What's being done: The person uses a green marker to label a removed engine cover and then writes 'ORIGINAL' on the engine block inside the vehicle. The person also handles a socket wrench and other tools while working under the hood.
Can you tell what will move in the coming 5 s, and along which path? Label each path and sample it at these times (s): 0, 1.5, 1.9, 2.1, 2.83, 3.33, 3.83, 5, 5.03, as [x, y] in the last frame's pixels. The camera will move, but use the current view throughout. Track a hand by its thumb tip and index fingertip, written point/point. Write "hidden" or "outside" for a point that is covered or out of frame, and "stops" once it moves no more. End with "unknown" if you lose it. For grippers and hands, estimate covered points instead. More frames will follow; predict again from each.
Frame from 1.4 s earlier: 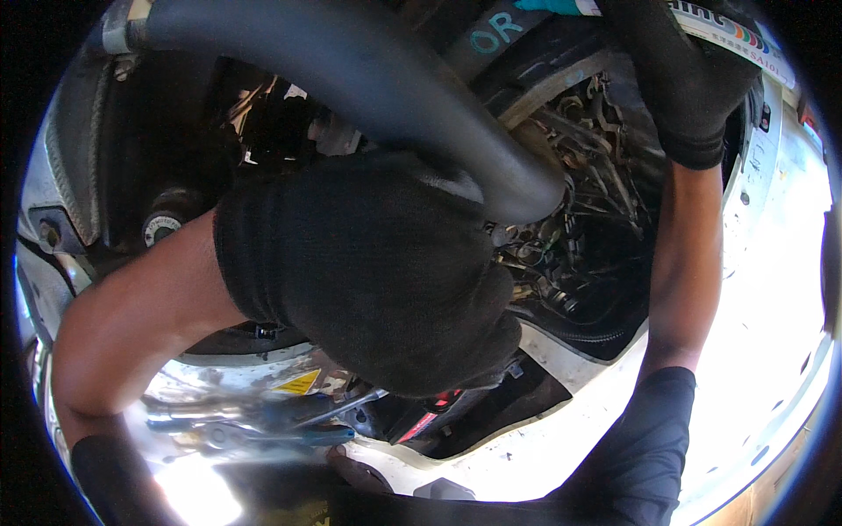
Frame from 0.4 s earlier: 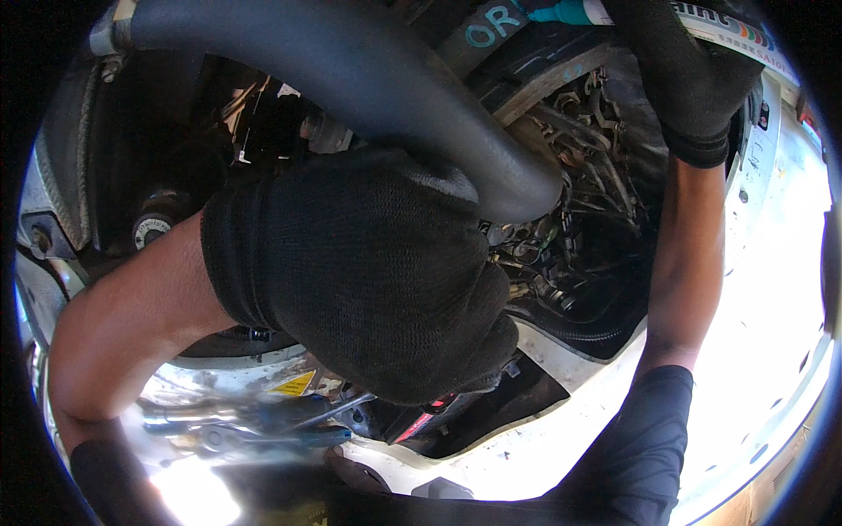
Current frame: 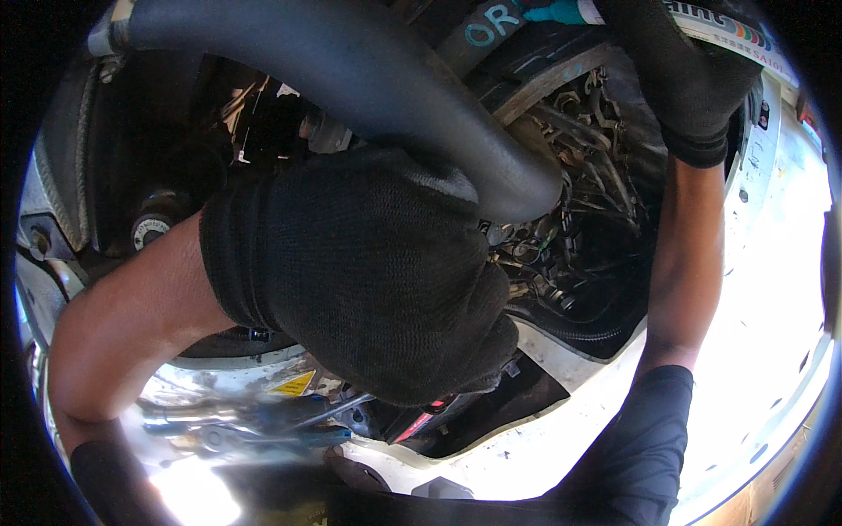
white paint marker with green tip: [668, 16] [674, 7] [692, 6] [688, 4] [681, 1] [677, 4] [690, 2] [697, 7] [697, 5]
left hand: [440, 316]/[420, 318] [416, 333]/[437, 320] [439, 312]/[476, 305] [450, 322]/[497, 314] [420, 312]/[443, 308] [404, 328]/[424, 319] [413, 313]/[452, 303] [420, 307]/[393, 303] [424, 296]/[393, 296]

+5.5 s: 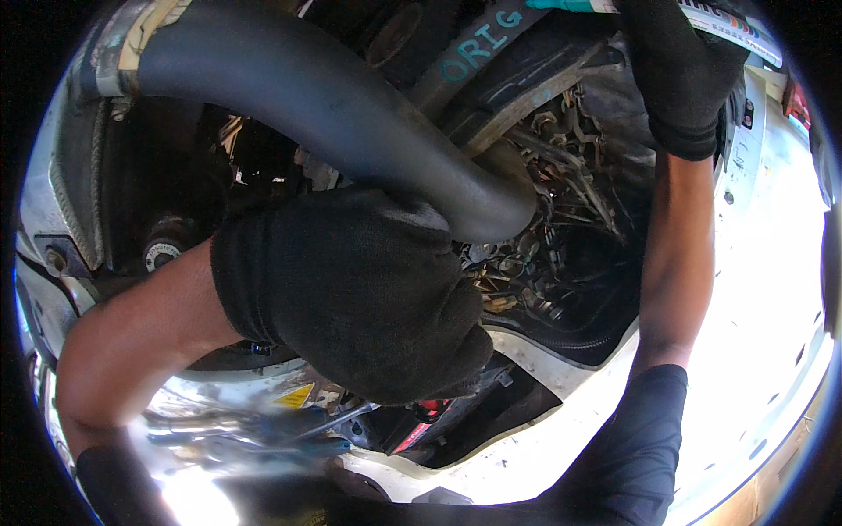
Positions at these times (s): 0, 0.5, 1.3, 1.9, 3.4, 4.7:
white paint marker with green tip: [664, 12] [679, 17] [665, 18] [694, 17] [674, 11] [679, 11]
left hand: [400, 321]/[384, 324] [406, 321]/[387, 327] [382, 317]/[386, 331] [389, 317]/[390, 327] [407, 328]/[396, 335] [415, 328]/[388, 326]

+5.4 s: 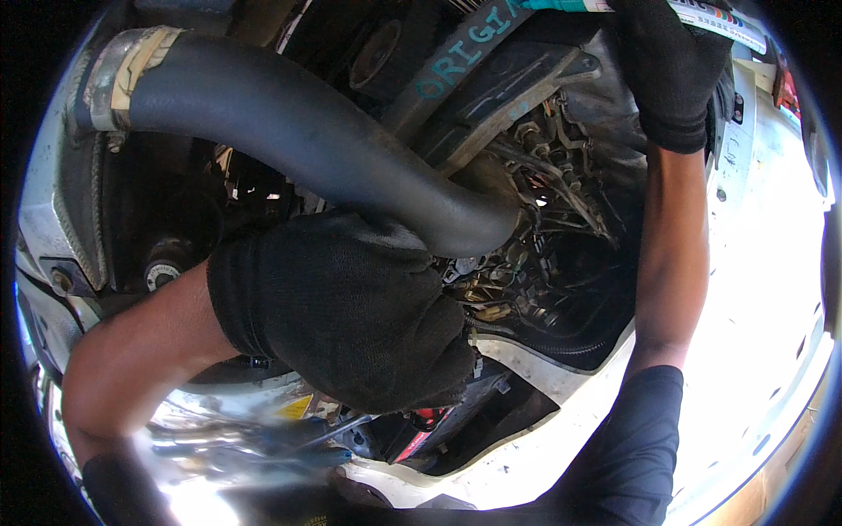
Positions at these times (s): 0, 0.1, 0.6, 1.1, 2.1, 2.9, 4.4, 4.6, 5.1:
white paint marker with green tip: [654, 9] [662, 8] [654, 6] [650, 2] [659, 7] [685, 0] [664, 3] outside outside
left hand: [411, 341]/[383, 339] [407, 344]/[378, 343] [425, 344]/[400, 339] [412, 339]/[396, 336] [394, 336]/[387, 342] [424, 343]/[397, 343] [391, 351]/[409, 341] [406, 352]/[404, 343] [420, 347]/[391, 340]

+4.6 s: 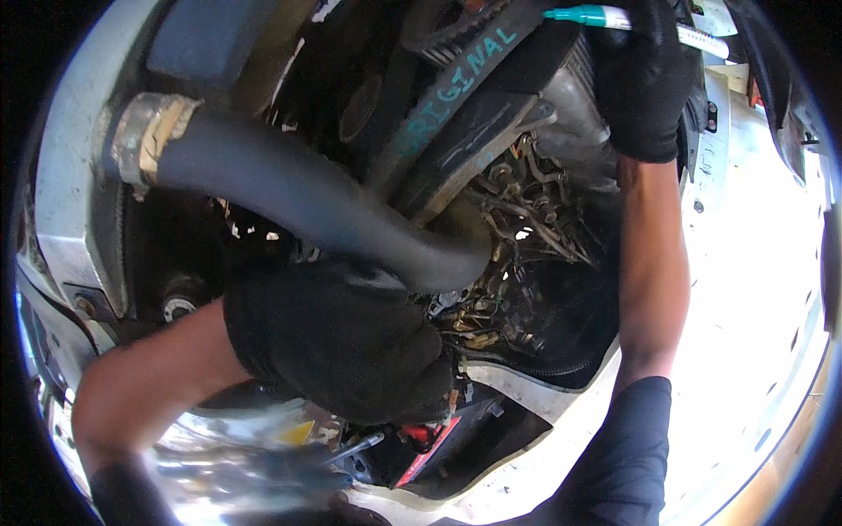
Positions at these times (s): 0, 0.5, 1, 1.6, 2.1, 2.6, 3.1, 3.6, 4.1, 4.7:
left hand: [398, 377]/[395, 369] [409, 372]/[383, 367] [414, 373]/[387, 368] [377, 366]/[387, 367] [409, 367]/[384, 365] [375, 365]/[379, 366] [410, 368]/[385, 366] [409, 370]/[387, 362] [372, 365]/[390, 367] [405, 367]/[383, 364]
right hand: [599, 17]/outside [607, 20]/outside [602, 18]/outside [600, 21]/outside [601, 21]/outside [601, 16]/outside [613, 14]/outside [611, 9]/outside [615, 9]/outside [615, 14]/outside

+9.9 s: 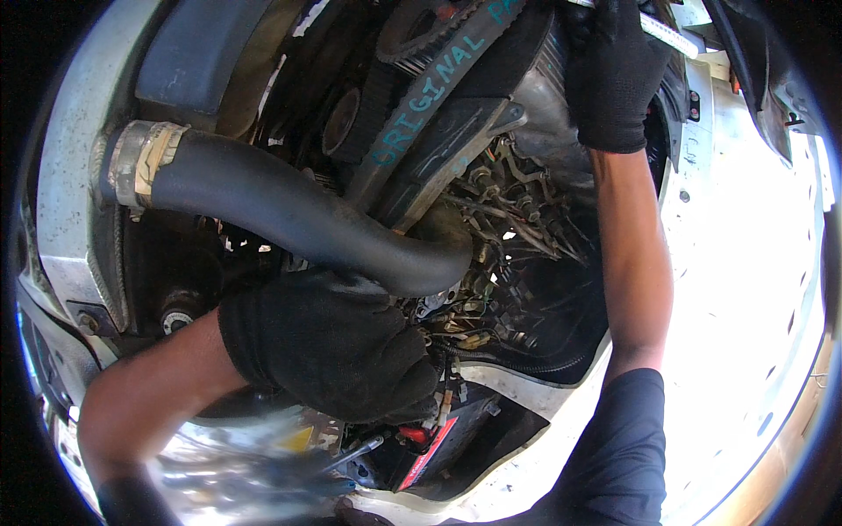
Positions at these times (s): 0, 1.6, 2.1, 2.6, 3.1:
white paint marker with green tip: [618, 13] [439, 402] outside outside hidden
left hand: [398, 370]/[370, 366] [303, 453]/[293, 414] outside outside unknown
right hand: [584, 5]/outside [433, 396]/[463, 374] outside outside unknown

